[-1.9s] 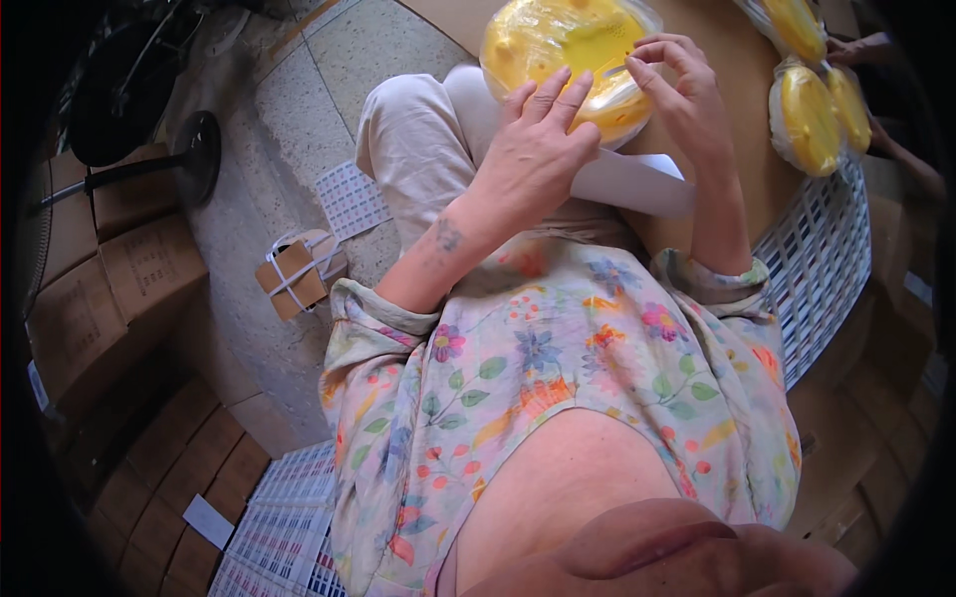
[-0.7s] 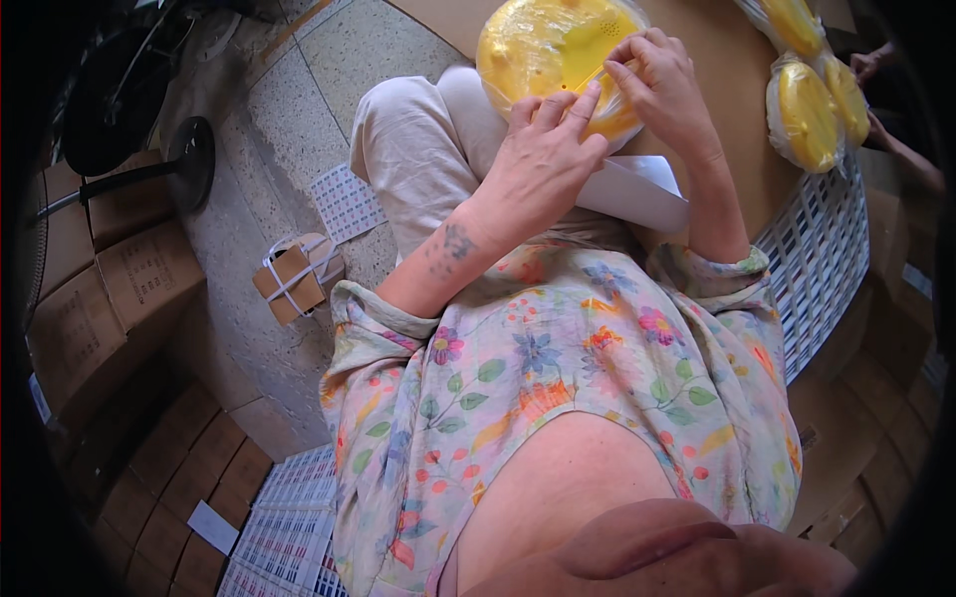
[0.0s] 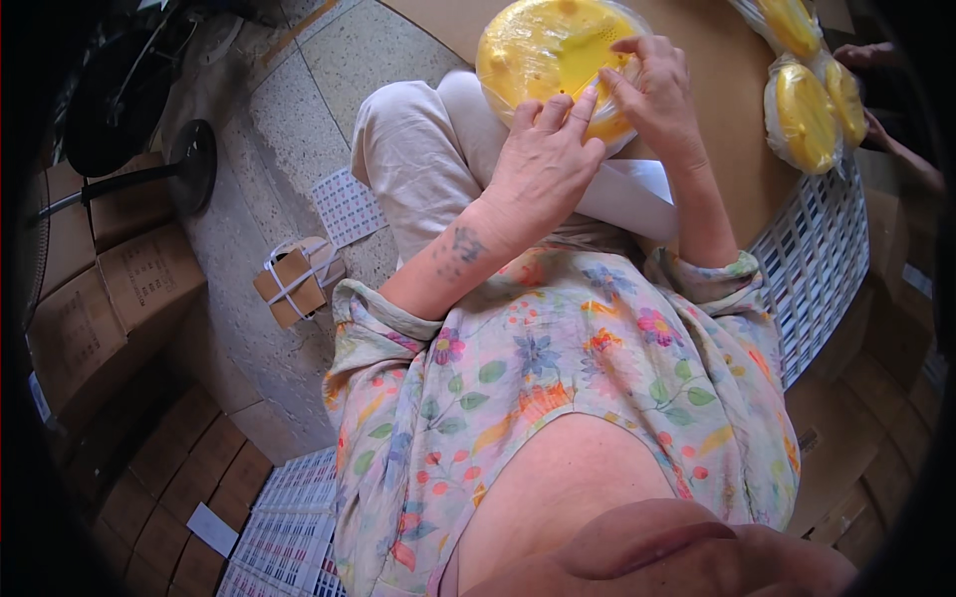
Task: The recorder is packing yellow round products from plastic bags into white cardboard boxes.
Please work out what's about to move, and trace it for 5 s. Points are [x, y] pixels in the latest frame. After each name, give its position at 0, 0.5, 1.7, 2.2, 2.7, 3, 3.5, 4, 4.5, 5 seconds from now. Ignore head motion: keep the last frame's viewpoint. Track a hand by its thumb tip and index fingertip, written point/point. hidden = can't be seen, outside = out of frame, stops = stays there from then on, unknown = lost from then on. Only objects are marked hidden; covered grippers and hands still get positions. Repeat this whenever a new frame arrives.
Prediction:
bagged yellow round toy: [562, 72] [562, 80] [835, 71] [839, 78] stops
bagged yellow round toy: hidden outside outside outside [629, 69] [643, 70] [617, 45] [634, 62] [592, 85] [598, 80]
white sticker sheet: [627, 197] [619, 200] [650, 211] [645, 209] [633, 185] [627, 185] [644, 135] [733, 251] [646, 239] [613, 181]
left hand: [585, 161]/[581, 153] [570, 186]/[563, 174] [593, 206]/[589, 199] [574, 204]/[574, 193] [590, 161]/[584, 152] [590, 165]/[587, 159] [581, 122]/[584, 127] [688, 205]/[686, 197] [599, 216]/[595, 206] [558, 153]/[561, 149]
right hand: [611, 67]/[615, 53] [607, 66]/[611, 44] [807, 8]/[817, 2] outside outside outside [655, 120]/[664, 73] [703, 102]/[682, 75] [649, 89]/[677, 29] [637, 102]/[622, 66]

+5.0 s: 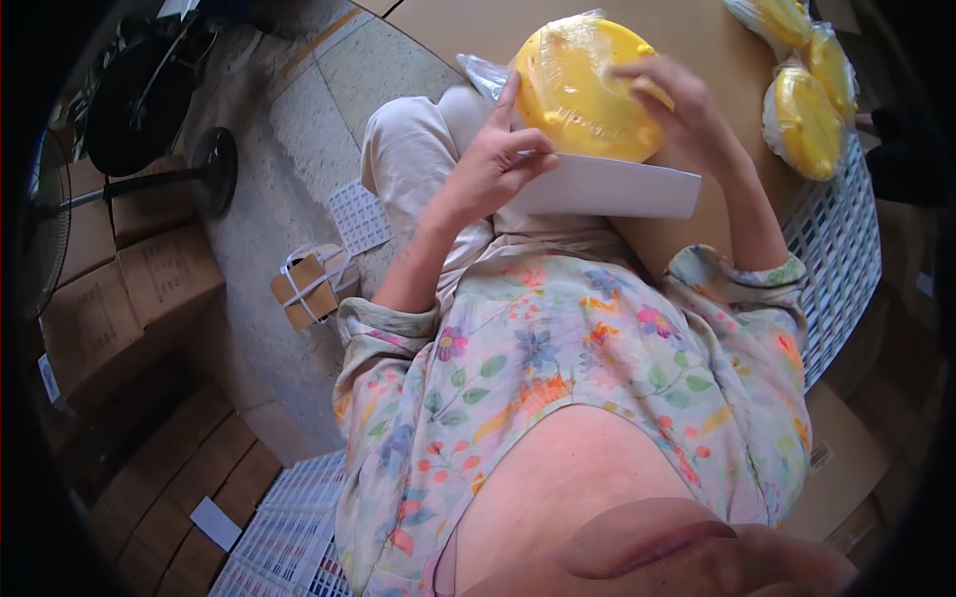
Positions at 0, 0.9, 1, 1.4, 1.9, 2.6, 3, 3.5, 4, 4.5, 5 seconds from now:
bagged yellow round toy: [589, 90] [601, 99] [599, 100] [599, 106] [597, 108] [596, 91] [596, 91] [596, 91] [594, 98] stops
white sticker sheet: [606, 188] [621, 209] [624, 226] [583, 219] [611, 215] [590, 184] [587, 181] [586, 181] [618, 177] [641, 205] [641, 203]
small narrow sticker: hidden hidden hidden hidden hidden hidden hidden hidden [630, 110] [599, 92] [593, 98]
left hand: [553, 162]/[556, 158] [575, 175]/[573, 166] [581, 177]/[579, 168] [530, 179]/[534, 175] [559, 192]/[557, 180] [558, 152]/[557, 145] [557, 150]/[554, 145] [559, 151]/[555, 147] [576, 154]/[564, 141] [598, 175]/[592, 158] [591, 175]/[586, 161]
right hand: [629, 110]/[614, 76] [633, 77]/[620, 61] [616, 107]/[595, 97] [609, 174]/[580, 117] [630, 193]/[613, 149] [615, 133]/[607, 115] [611, 141]/[601, 124] [611, 138]/[610, 120] [649, 105]/[650, 97] [609, 74]/[611, 70] [605, 79]/[605, 74]

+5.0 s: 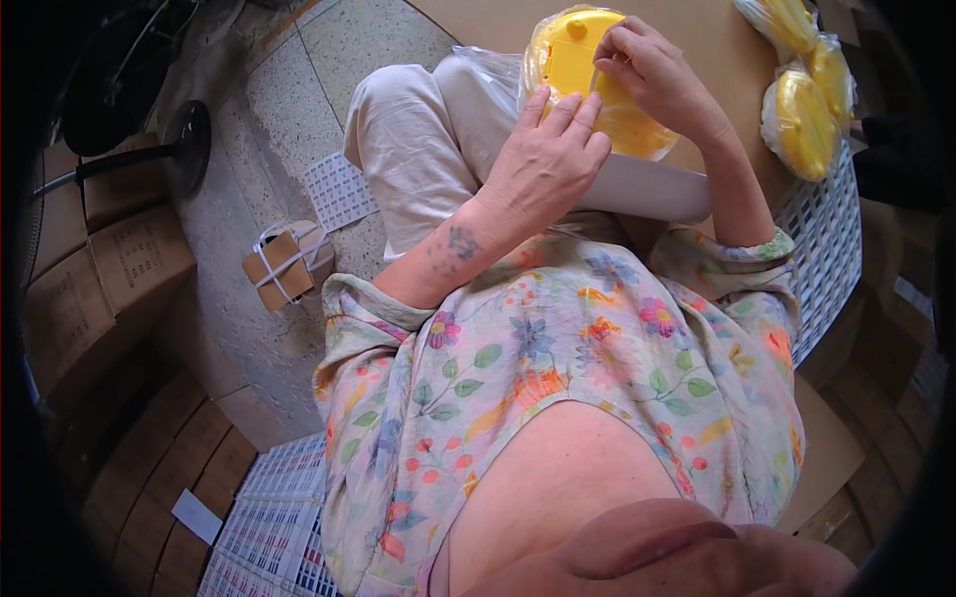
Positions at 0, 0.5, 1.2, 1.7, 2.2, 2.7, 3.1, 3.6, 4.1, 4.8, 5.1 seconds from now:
bagged yellow round toy: [602, 82] [601, 82] [602, 81] [602, 82] [662, 41] [749, 21] stops
bagged yellow round toy: hidden hidden hidden hidden hidden outside outside [590, 63] [567, 83] [548, 84] [540, 73]
white sticker sheet: [639, 188] [638, 186] [635, 184] [621, 178] [643, 160] [631, 169] [615, 166] [621, 176] [609, 204] [590, 218] [599, 217]
left hand: [590, 156]/[585, 142] [591, 150]/[584, 140] [590, 149]/[584, 138] [567, 152]/[557, 142] [579, 155]/[572, 147] [573, 174]/[564, 165] [556, 181]/[549, 173] [570, 148]/[565, 146] [561, 176]/[557, 168] [527, 185]/[533, 176] [540, 174]/[542, 168]
right hand: [608, 61]/[609, 56] [606, 59]/[606, 55] [595, 40]/[604, 24] [663, 31]/[664, 23] outside outside outside [649, 49]/[662, 22] [601, 150]/[601, 140] [626, 133]/[619, 122] [598, 139]/[568, 103]

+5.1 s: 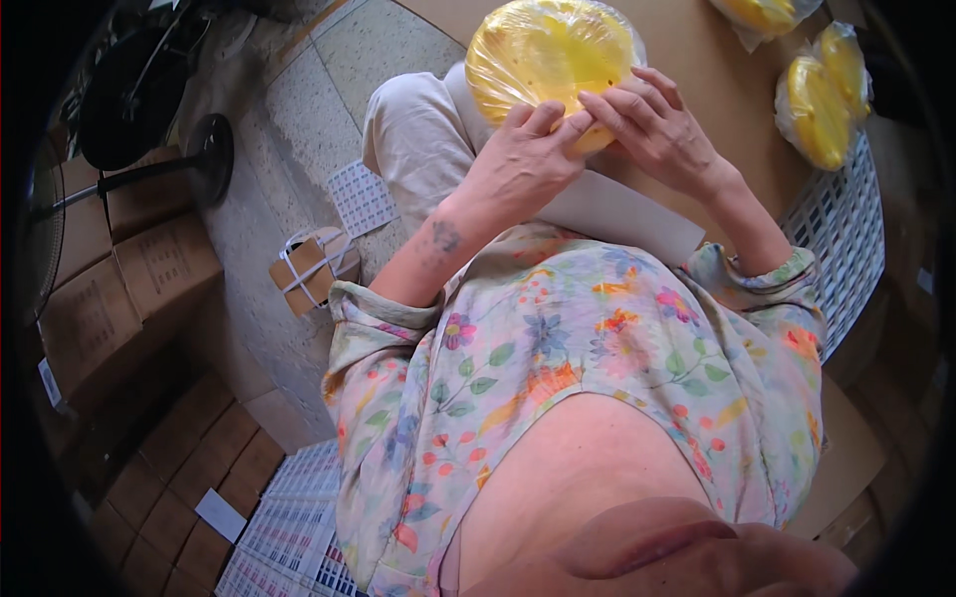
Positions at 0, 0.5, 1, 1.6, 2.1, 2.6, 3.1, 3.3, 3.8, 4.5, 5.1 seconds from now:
white sticker sheet: [620, 215] [612, 192] [594, 178] [588, 182] [577, 182] [574, 182] [621, 183] stops
small narrow sticker: hidden hidden hidden hidden hidden [582, 127] [580, 50] [590, 61] [583, 74] stops
left hand: [560, 173]/[562, 167] [548, 156]/[550, 148] [557, 175]/[557, 162] [557, 146]/[548, 155] [559, 143]/[549, 152] [563, 146]/[550, 148] [578, 141]/[568, 125] [579, 149]/[575, 135] [566, 148]/[567, 137] [577, 146]/[568, 130] [570, 142]/[567, 131]
right hand: [616, 136]/[584, 101] [629, 102]/[604, 87] [661, 169]/[651, 143] [612, 142]/[601, 119] [600, 139]/[598, 121] [602, 136]/[604, 125] [601, 51]/[602, 45] [609, 52]/[611, 52] [597, 60]/[606, 58] [600, 63]/[609, 60] [598, 69]/[608, 65]

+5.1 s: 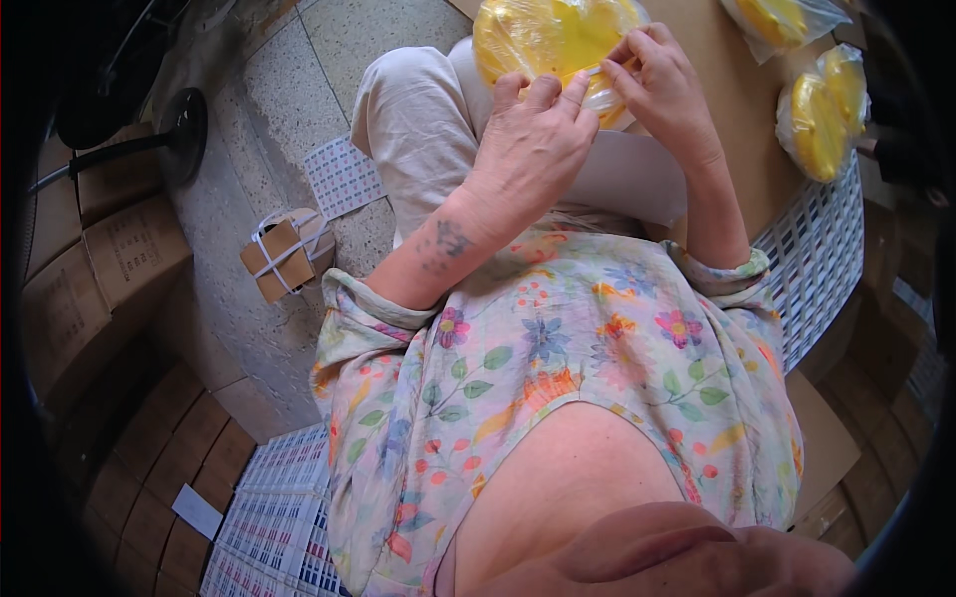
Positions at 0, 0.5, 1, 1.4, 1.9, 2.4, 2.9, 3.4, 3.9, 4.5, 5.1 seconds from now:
bagged yellow round toy: [562, 55] [564, 53] [561, 46] [623, 34] [826, 25] [829, 37] stops
bagged yellow round toy: hidden hidden hidden hidden outside outside outside [625, 103] [619, 116] [600, 117] [551, 131]
white sticker sheet: [627, 178] [629, 178] [615, 177] [625, 184] [657, 181] [637, 129] [635, 121] [657, 206] [655, 233] [629, 218] [611, 244]
left hand: [575, 135]/[572, 124] [572, 137]/[572, 123] [559, 141]/[557, 128] [561, 169]/[550, 160] [579, 188]/[564, 178] [561, 193]/[553, 176] [557, 177]/[549, 168] [585, 195]/[575, 182] [564, 213]/[566, 206] [546, 185]/[556, 181] [517, 215]/[511, 210]
right hand: [608, 63]/[618, 59] [611, 62]/[624, 43] [604, 43]/[614, 26] [679, 26]/[655, 8] [847, 63]/[831, 48] outside outside [678, 67]/[678, 45] [656, 120]/[655, 110] [639, 185]/[624, 132] [613, 197]/[587, 156]

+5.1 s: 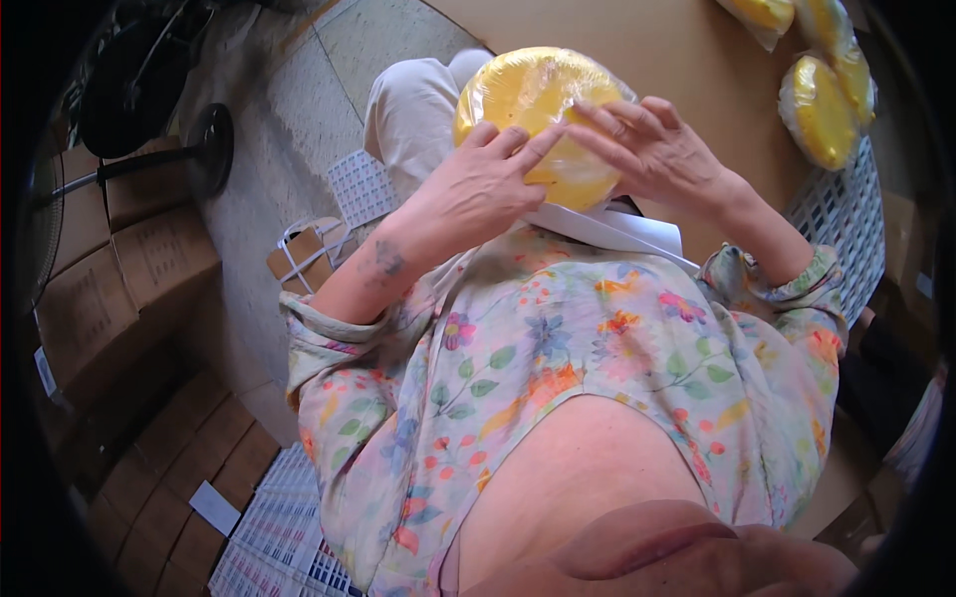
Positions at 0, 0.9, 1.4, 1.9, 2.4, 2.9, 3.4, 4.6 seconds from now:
bagged yellow round toy: [544, 125] [518, 56] stops
white sticker sheet: [612, 233] [636, 160] [599, 158] [578, 168] [572, 165] [553, 161] [540, 173] [545, 180]
left hand: [520, 208]/[514, 205] [571, 143]/[571, 134] [559, 152]/[549, 132] [530, 166]/[522, 152] [544, 161]/[527, 151] [494, 163]/[482, 151] [483, 168]/[471, 158] [521, 151]/[514, 154]
right hand: [614, 189]/[583, 149] [661, 103]/[640, 82] [627, 116]/[612, 101] [628, 154]/[605, 125] [594, 154]/[598, 134] [613, 135]/[620, 123] [594, 140]/[603, 133] [591, 117]/[574, 100]

